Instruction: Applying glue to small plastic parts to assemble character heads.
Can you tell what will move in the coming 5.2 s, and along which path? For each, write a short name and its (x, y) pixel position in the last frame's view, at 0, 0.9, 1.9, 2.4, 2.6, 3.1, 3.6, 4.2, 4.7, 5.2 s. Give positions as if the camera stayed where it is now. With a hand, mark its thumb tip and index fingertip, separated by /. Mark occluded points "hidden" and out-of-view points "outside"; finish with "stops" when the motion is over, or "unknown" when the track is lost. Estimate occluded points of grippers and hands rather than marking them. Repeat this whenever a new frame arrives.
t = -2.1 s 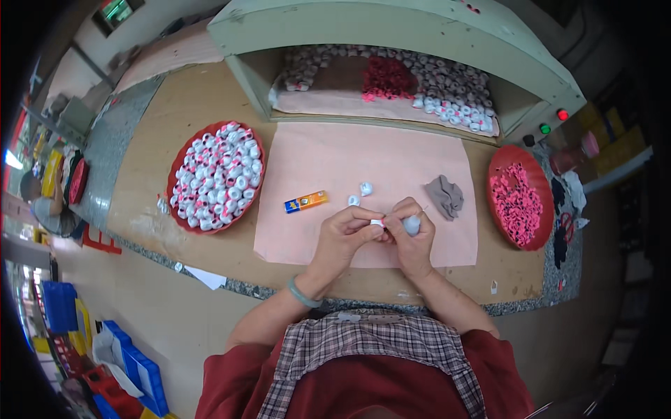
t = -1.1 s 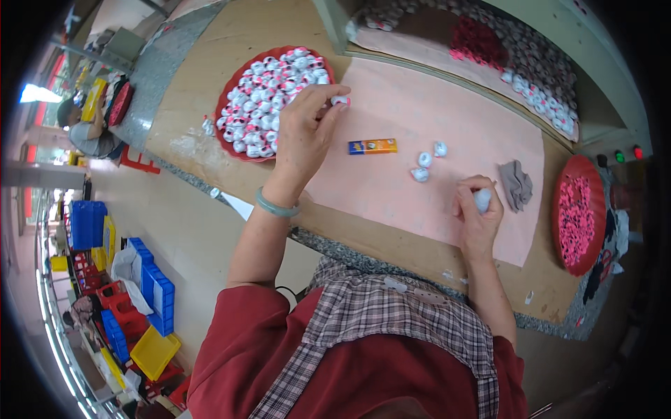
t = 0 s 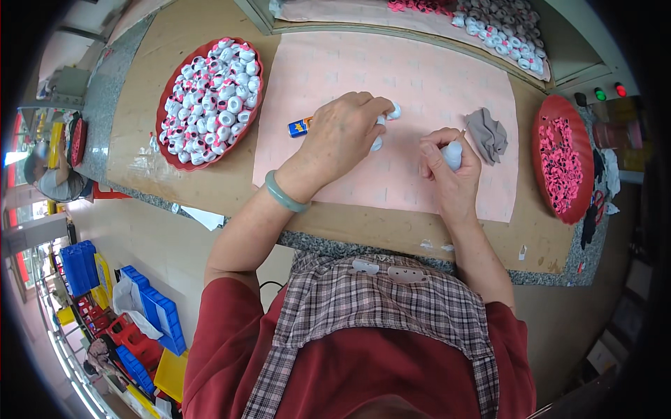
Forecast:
translucent glue bottle: (452, 154) (485, 122) (468, 135) (466, 136) (465, 136) (468, 134) (469, 135) (463, 135) (465, 133) (472, 133)
white plastic cat head: (380, 122) (386, 110) stops
left hand: (378, 125)/(387, 109) (378, 110)/(392, 95) (387, 120)/(395, 100) (387, 121)/(395, 102) (387, 121)/(395, 102) (386, 120)/(394, 100) (385, 119)/(393, 100) (384, 118)/(391, 98) (388, 123)/(398, 104) (376, 116)/(394, 99)
right hand: (423, 146)/(426, 146) (478, 120)/(487, 99) (472, 139)/(486, 107) unknown

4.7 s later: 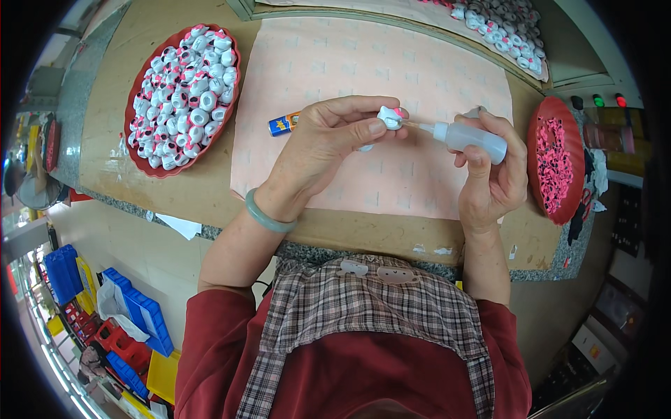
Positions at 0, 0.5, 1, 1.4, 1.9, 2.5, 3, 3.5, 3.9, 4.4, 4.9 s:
translucent glue bottle: (471, 140) (480, 141) (475, 142) (477, 141) (475, 142) (483, 114) (444, 24) outside (417, 4) (461, 51) (451, 121)
tiny pink sunglasses piece: hidden hidden hidden hidden hidden hidden hidden hidden hidden (416, 54) (400, 125)
left hand: (385, 124)/(396, 102) (372, 116)/(391, 96) (374, 119)/(395, 98) (371, 117)/(391, 97) (369, 114)/(390, 94) (369, 111)/(389, 98) (367, 107)/(389, 95) (373, 113)/(394, 99) (375, 113)/(396, 99) (371, 110)/(388, 95) (387, 126)/(394, 102)
right hand: (473, 142)/(487, 113) (485, 146)/(497, 114) (479, 144)/(490, 111) (481, 143)/(493, 112) (478, 143)/(490, 113) (482, 115)/(487, 95) (421, 33)/(422, 26) (398, 2)/outside (407, 14)/(411, 5) (430, 52)/(429, 52) (414, 127)/(416, 122)

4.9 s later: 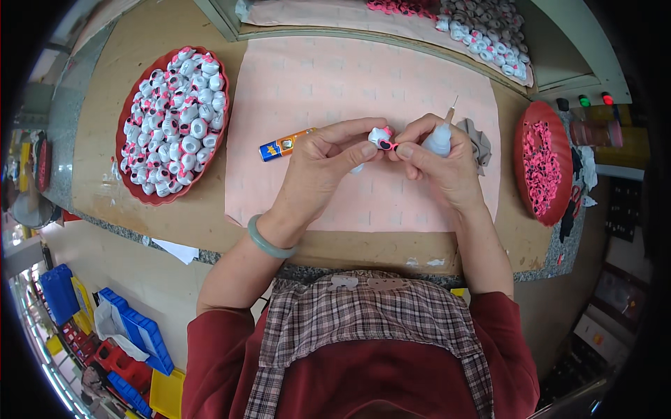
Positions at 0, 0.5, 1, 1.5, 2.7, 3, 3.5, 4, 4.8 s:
translucent glue bottle: (438, 139) (427, 153) (423, 156) (406, 143) (405, 150) (413, 149) (429, 155) (432, 151) (396, 80)
white plastic cat head: (380, 137) (378, 141) (375, 146) (361, 140) (365, 138) (371, 140) (385, 142) (389, 144) (302, 99)
tiny pink sunglasses piece: (388, 146) (384, 148) (382, 151) hidden hidden hidden hidden hidden (304, 104)
left hand: (376, 148)/(382, 122) (380, 154)/(386, 126) (375, 155)/(384, 131) (359, 150)/(364, 129) (359, 149)/(366, 127) (371, 150)/(378, 128) (386, 154)/(398, 137) (390, 153)/(404, 138) (299, 100)/(306, 83)
right hand: (402, 147)/(404, 142) (391, 149)/(399, 148) (386, 152)/(403, 139) (374, 146)/(391, 128) (374, 147)/(386, 144) (381, 140)/(388, 139) (398, 140)/(406, 145) (405, 138)/(410, 139) (388, 91)/(395, 83)

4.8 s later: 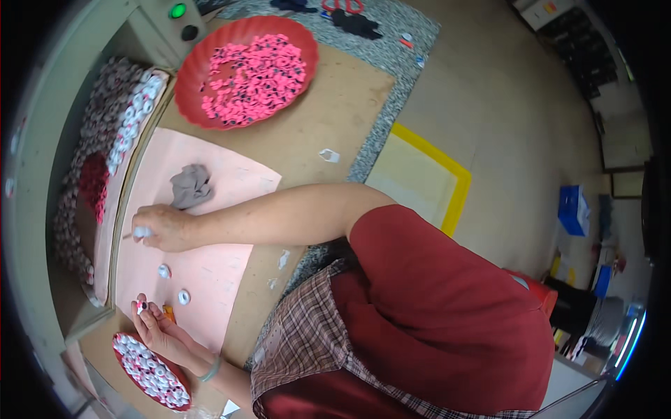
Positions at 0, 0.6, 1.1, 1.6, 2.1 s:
translucent glue bottle: (141, 231) (159, 210) (150, 225) stops
white plastic cat head: (142, 307) (135, 320) (150, 357) hidden hidden
left hand: (140, 311)/(134, 298) (139, 329)/(129, 319) (154, 362)/(144, 358) (154, 400)/(145, 398) (179, 398)/(170, 394)
right hand: (146, 242)/(141, 236) (162, 227)/(140, 204) (178, 260)/(150, 265) (145, 322)/(139, 327) (131, 326)/(138, 321)

